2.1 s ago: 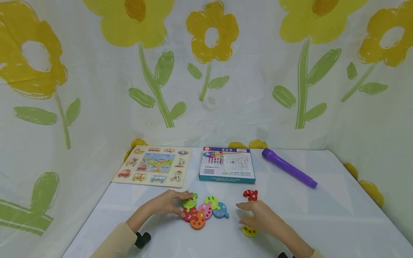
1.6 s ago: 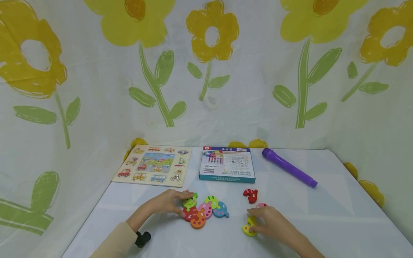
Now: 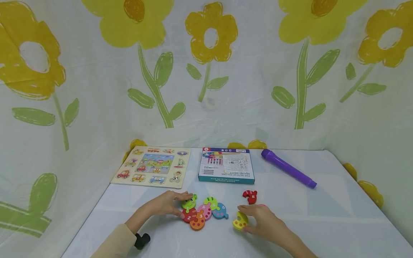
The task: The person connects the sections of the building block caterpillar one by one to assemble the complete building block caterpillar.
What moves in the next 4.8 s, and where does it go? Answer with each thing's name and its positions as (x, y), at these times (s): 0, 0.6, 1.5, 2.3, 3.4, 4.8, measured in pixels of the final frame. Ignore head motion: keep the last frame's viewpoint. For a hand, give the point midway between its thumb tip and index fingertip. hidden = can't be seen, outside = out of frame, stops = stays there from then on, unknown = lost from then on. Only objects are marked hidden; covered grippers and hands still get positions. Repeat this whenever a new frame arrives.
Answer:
yellow dotted caterpillar block: (241, 221) (237, 219) (229, 217) stops
right hand: (238, 223) (234, 221) (227, 218) (226, 218) (239, 215) (249, 201)

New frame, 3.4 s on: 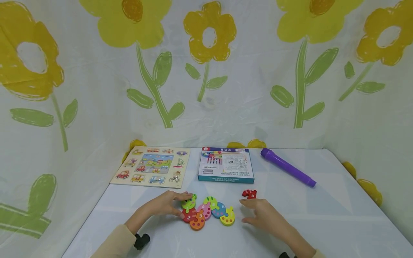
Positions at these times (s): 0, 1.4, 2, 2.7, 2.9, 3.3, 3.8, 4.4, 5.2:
red striped caterpillar block: (250, 194) (250, 195) (250, 196) (243, 201) (239, 203) (236, 205) (235, 206) stops
right hand: (239, 214) (249, 200) (248, 200) (242, 204) (238, 207) (235, 208) (233, 209) (232, 208) (244, 210)

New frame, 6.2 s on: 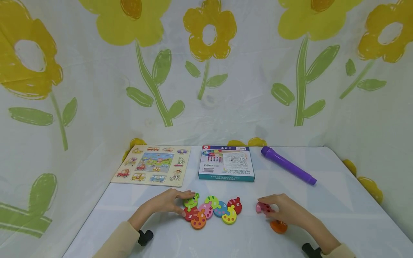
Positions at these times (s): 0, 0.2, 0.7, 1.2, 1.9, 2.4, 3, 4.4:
pink dotted caterpillar block: (264, 209) (264, 208) (264, 208) (261, 206) (247, 198) (241, 197) stops
right hand: (260, 211) (262, 212) (261, 211) (259, 209) (245, 200) (239, 200) (239, 201) (244, 201)

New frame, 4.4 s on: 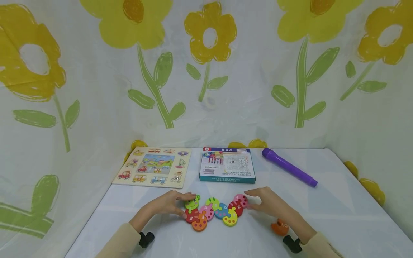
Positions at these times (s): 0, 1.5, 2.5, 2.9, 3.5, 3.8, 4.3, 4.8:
orange number 10 caterpillar block: (280, 227) (280, 227) (271, 221) (265, 216) (256, 210) (252, 207) stops
right hand: (245, 202) (278, 229) (268, 222) (262, 218) (253, 211) (249, 209) stops

